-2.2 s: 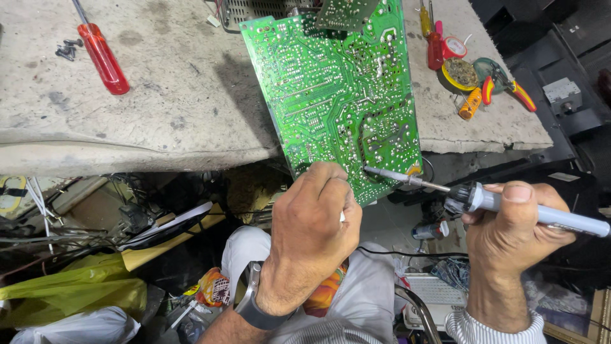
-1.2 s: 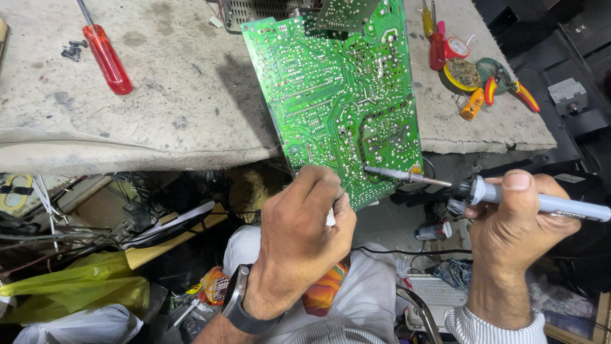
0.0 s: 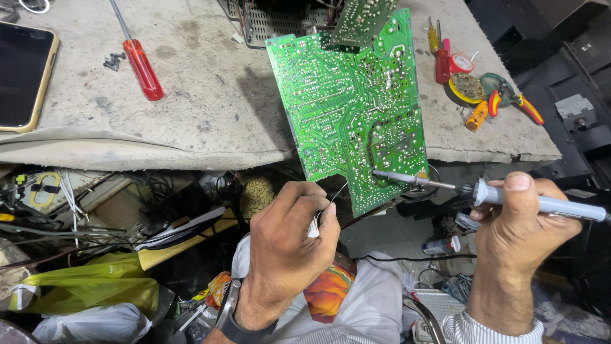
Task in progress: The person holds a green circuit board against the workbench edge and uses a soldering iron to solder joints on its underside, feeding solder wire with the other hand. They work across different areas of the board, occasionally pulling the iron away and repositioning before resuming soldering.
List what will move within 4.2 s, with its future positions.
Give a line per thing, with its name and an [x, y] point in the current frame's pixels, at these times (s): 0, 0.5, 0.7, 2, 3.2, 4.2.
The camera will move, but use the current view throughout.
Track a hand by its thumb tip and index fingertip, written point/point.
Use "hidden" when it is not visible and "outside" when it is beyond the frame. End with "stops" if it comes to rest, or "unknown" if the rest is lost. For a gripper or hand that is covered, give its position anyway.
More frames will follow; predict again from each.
grey soldering iron: [477, 192] [477, 193] [475, 192] [506, 206] [495, 236] [489, 227]
small spool of solder wire: [314, 226] [315, 227] [315, 229] [282, 244] [320, 258] [323, 266]
left hand: [332, 208]/[324, 205] [332, 207]/[325, 206] [332, 207]/[325, 206] [299, 226]/[294, 221] [344, 239]/[335, 237] [347, 243]/[336, 244]
right hand: [520, 180]/[501, 197] [518, 181]/[499, 199] [516, 179]/[499, 198] [534, 222]/[510, 233] [531, 245]/[515, 241] [519, 233]/[509, 229]

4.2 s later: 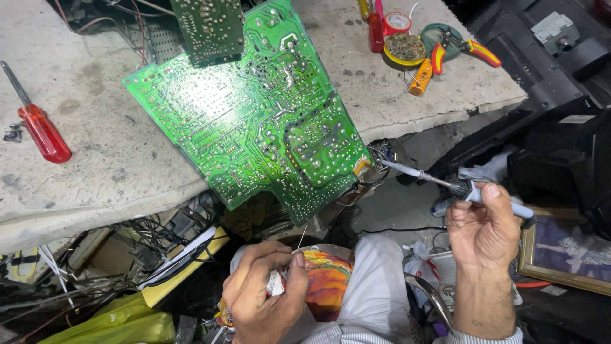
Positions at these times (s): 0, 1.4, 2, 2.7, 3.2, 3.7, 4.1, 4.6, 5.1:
grey soldering iron: [462, 190] [459, 175] [420, 126] [419, 117] [421, 115] [419, 106] stops
small spool of solder wire: [276, 283] [271, 296] hidden hidden hidden hidden hidden hidden hidden
left hand: [300, 251]/[287, 257] [294, 267]/[284, 271] [295, 157]/[296, 131] [299, 147]/[299, 132] [305, 148]/[302, 138] [306, 147]/[303, 137] [308, 146]/[304, 139] [313, 143]/[307, 138] [290, 167]/[293, 142]
right hand: [493, 189]/[483, 187] [488, 181]/[479, 181] [447, 125]/[440, 120] [446, 114]/[442, 112] [447, 112]/[443, 111] [447, 98]/[441, 101] [448, 98]/[443, 99] [449, 100]/[444, 101] [444, 100]/[439, 98]

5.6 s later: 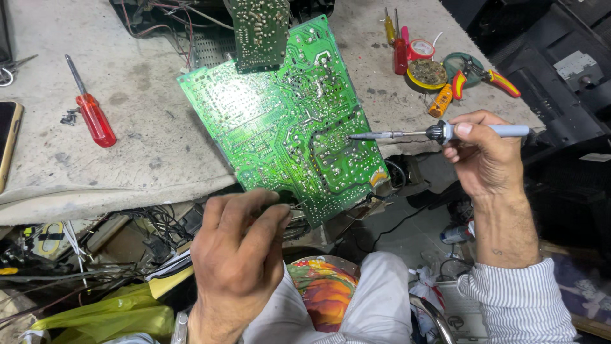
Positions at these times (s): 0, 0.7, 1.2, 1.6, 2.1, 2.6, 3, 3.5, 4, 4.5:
grey soldering iron: [439, 133] [471, 154] [476, 182] [468, 158] [467, 150] [462, 87] [448, 77] [521, 91] [501, 186] [471, 205]
small spool of solder wire: hidden [206, 295] [231, 312] [288, 316] [277, 308] [275, 306] [274, 305] [270, 301] [270, 300] [266, 299]
left hand: [280, 221]/[283, 204] [230, 261]/[221, 263] [246, 285]/[242, 287] [299, 300]/[297, 301] [285, 295]/[282, 297] [283, 294]/[280, 295] [285, 294]/[280, 293] [280, 290]/[276, 291] [278, 289]/[275, 291] [275, 289]/[271, 290]
right hand: [463, 127]/[461, 126] [501, 155]/[489, 156] [507, 184]/[491, 183] [501, 158]/[489, 159] [498, 147]/[486, 149] [499, 75]/[495, 67] [462, 52]/[470, 51] [562, 65]/[556, 78] [541, 186]/[526, 187] [502, 204]/[487, 208]

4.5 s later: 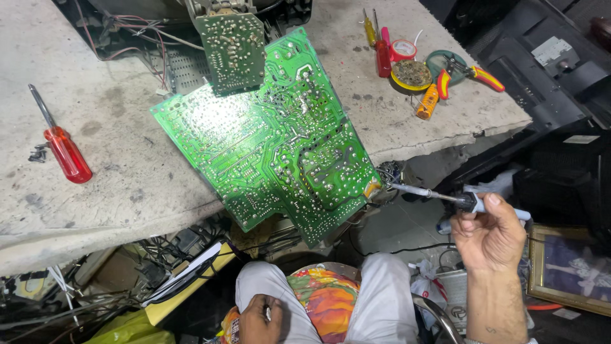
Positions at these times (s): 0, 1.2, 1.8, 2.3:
grey soldering iron: [465, 202] [438, 187] [437, 186] [439, 182]
right hand: [495, 199]/[481, 203] [471, 182]/[457, 184] stops

